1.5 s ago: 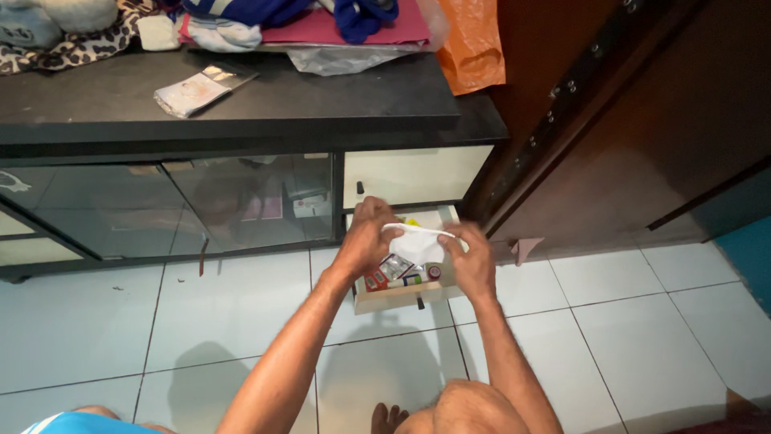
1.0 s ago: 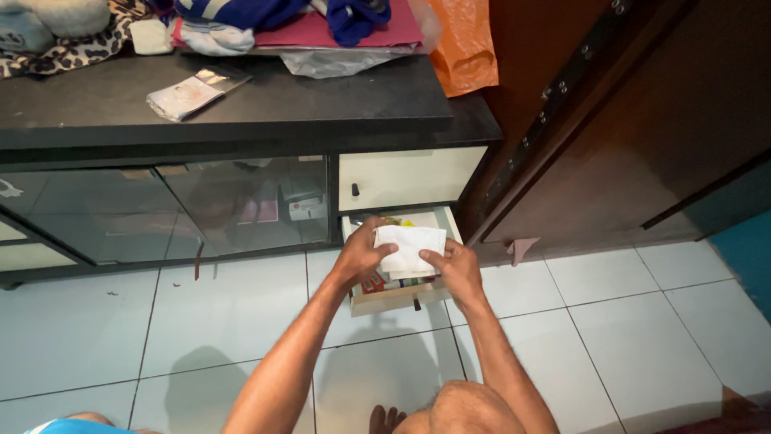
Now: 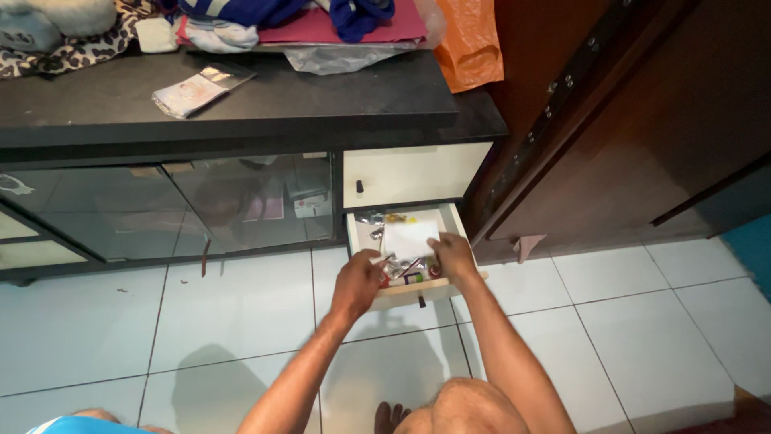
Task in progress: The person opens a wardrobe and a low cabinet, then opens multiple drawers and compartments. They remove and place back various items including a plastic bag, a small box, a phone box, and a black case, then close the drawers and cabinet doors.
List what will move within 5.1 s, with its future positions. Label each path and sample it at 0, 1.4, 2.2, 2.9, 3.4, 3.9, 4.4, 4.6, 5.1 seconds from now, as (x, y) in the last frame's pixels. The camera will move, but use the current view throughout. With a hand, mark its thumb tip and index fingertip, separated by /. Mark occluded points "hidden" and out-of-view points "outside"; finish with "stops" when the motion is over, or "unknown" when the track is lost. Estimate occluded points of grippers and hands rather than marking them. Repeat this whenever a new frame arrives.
small cream drawer with black knob: (413, 293) (401, 231) (406, 222) stops
left hand: (380, 262)/(376, 254) (356, 250)/(342, 235) (363, 254)/(350, 221) (206, 282)/(206, 261) (158, 251)/(151, 233) (132, 240)/(143, 198) (123, 235)/(135, 190) (123, 233)/(134, 190) (121, 233)/(122, 188)
right hand: (430, 240)/(435, 234) (401, 251)/(426, 227) (393, 238)/(404, 220) (342, 206)/(339, 197) (305, 207)/(307, 202) (206, 221)/(182, 183) (192, 220)/(186, 180) (173, 222)/(170, 186) (185, 218)/(180, 181)

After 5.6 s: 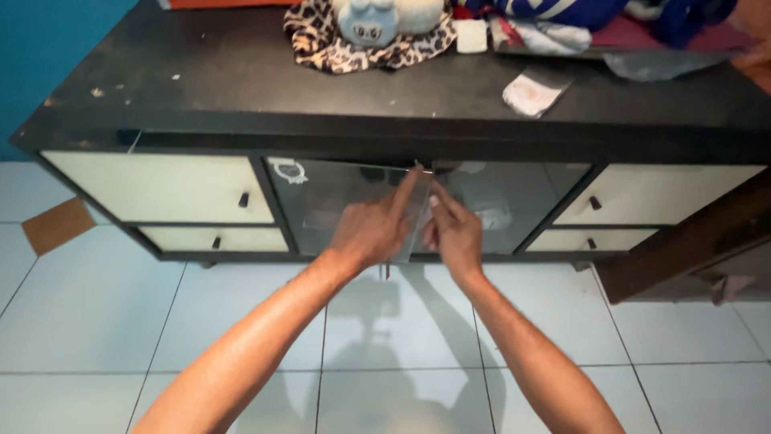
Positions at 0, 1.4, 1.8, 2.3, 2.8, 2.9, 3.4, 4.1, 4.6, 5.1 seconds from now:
glass cabinet door with white sticker: (343, 212) (235, 252) stops
brown leather bag: hidden (353, 203) (359, 204) (366, 209) (355, 222) (353, 226) (354, 232) (353, 220) (362, 201) (375, 188)
left hand: (406, 219)/(414, 165) (307, 337)/(318, 315) (357, 272)/(337, 256) (347, 211)/(343, 209) (350, 249)/(352, 245) (349, 255)/(353, 249) (363, 285)/(374, 285) (335, 244)/(335, 232) (324, 203)/(334, 201) (340, 203)/(324, 198)
right hand: (432, 202)/(431, 185) (376, 250)/(379, 211) (383, 225)/(387, 205) (372, 249)/(380, 240) (373, 271)/(387, 246) (376, 276)/(393, 247) (400, 271)/(420, 251) (364, 292)/(399, 251) (358, 234)/(358, 201) (379, 195)/(386, 178)

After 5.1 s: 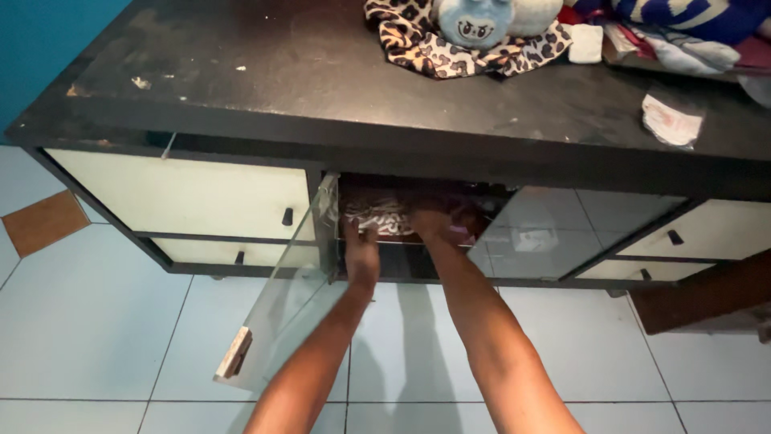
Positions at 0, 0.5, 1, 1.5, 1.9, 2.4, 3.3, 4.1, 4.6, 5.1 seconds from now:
glass cabinet door with white sticker: (287, 295) (287, 295) (287, 295) (287, 295) (287, 295) (287, 295) (289, 309) (377, 285) (411, 243) (413, 238)
plain glass cabinet door: (569, 234) (569, 234) (569, 234) (569, 234) (569, 234) (569, 234) (569, 234) (586, 252) (608, 256) (608, 256)
left hand: (371, 224)/(350, 215) (387, 249)/(361, 218) (402, 275)/(385, 239) (389, 300)/(388, 273) (388, 307)/(387, 278) (385, 311)/(383, 283) (259, 350)/(252, 323) (433, 382)/(432, 317) (482, 259)/(491, 202) (473, 256)/(488, 203)
right hand: (408, 213)/(416, 194) (403, 243)/(427, 212) (428, 236)/(444, 215) (430, 270)/(429, 257) (425, 249)/(423, 230) (439, 182)/(446, 175) (493, 236)/(503, 212) (533, 239)/(552, 203) (541, 243)/(552, 214) (536, 237)/(545, 207)

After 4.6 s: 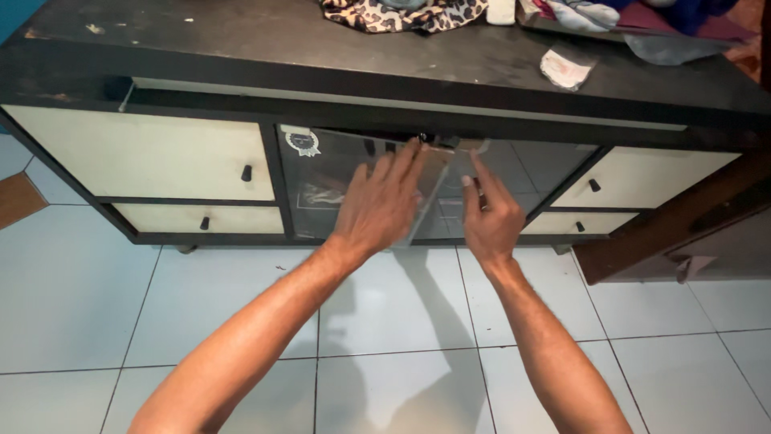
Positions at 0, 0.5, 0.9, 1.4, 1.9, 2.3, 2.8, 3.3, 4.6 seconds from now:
plain glass cabinet door: (516, 187) (516, 187) (521, 185) (518, 189) (530, 240) (598, 243) (611, 237) stops
black smartwatch box: hidden hidden hidden hidden (451, 200) (451, 200) (451, 200) (451, 200) (458, 242)
left hand: (416, 197)/(417, 144) (410, 198)/(417, 147) (408, 224)/(424, 181) (401, 226)/(420, 184) (400, 264)/(416, 229) (400, 301)/(417, 271) (409, 293)/(429, 264) (422, 306)/(426, 287) (446, 248)/(455, 240)
right hand: (466, 181)/(472, 155) (461, 177)/(466, 150) (464, 170)/(456, 139) (447, 149)/(462, 143) (547, 227)/(557, 220) (674, 261)/(671, 238) (508, 253)/(508, 244) (426, 231)/(422, 214) (464, 284)/(470, 257)

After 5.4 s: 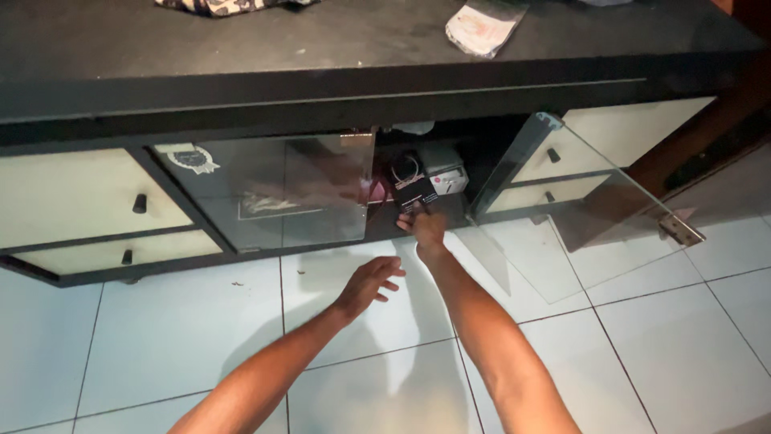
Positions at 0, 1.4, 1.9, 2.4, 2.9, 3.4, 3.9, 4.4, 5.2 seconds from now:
gray wallet: (441, 158) (429, 162) (428, 184) (426, 242) (415, 249) (438, 167) stops
left hand: (393, 263)/(399, 263) (394, 281)/(401, 279) (407, 245)/(401, 236) (420, 246)/(417, 226) (408, 247)/(408, 237) (392, 267)/(398, 267) (387, 272)/(394, 272) (383, 278)/(390, 279) (385, 282)/(386, 297)
right hand: (419, 202)/(414, 203) (420, 183)/(452, 160) (416, 209)/(448, 193) (442, 253)/(466, 229) (430, 245)/(434, 243) (444, 199)/(458, 189) (419, 225)/(421, 210) (399, 212)/(405, 193) (401, 147)/(422, 130)

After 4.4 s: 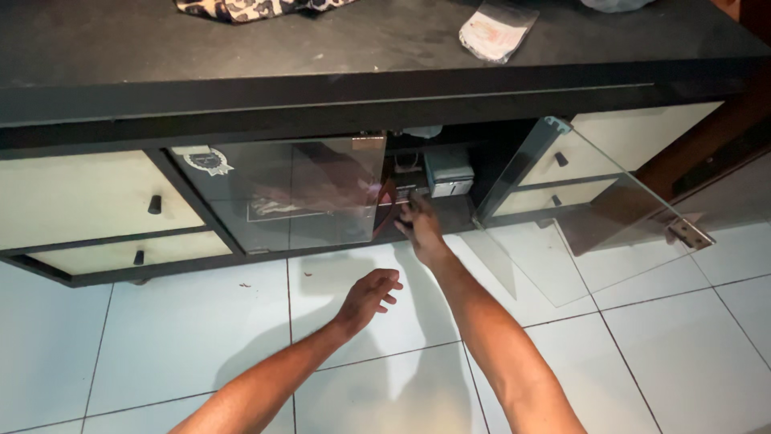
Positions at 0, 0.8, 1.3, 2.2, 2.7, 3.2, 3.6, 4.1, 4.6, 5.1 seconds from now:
plain glass cabinet door: (585, 217) (585, 217) (585, 217) (510, 221) (468, 181) stops
left hand: (392, 276)/(398, 277) (393, 279)/(394, 295) (394, 283)/(386, 288) (405, 284)/(398, 261) (401, 269)/(373, 227) (404, 270)/(378, 225) (404, 271)/(378, 222) (404, 272)/(380, 227) (399, 278)/(378, 233) (393, 282)/(373, 240)
right hand: (407, 213)/(413, 194) (409, 149)/(430, 133) (456, 171)/(473, 138) (482, 224)/(495, 210) (404, 207)/(424, 152) (389, 206)/(413, 152) (385, 206)/(408, 150) (384, 196)/(407, 142) (375, 202)/(388, 151) (369, 189)/(380, 141)

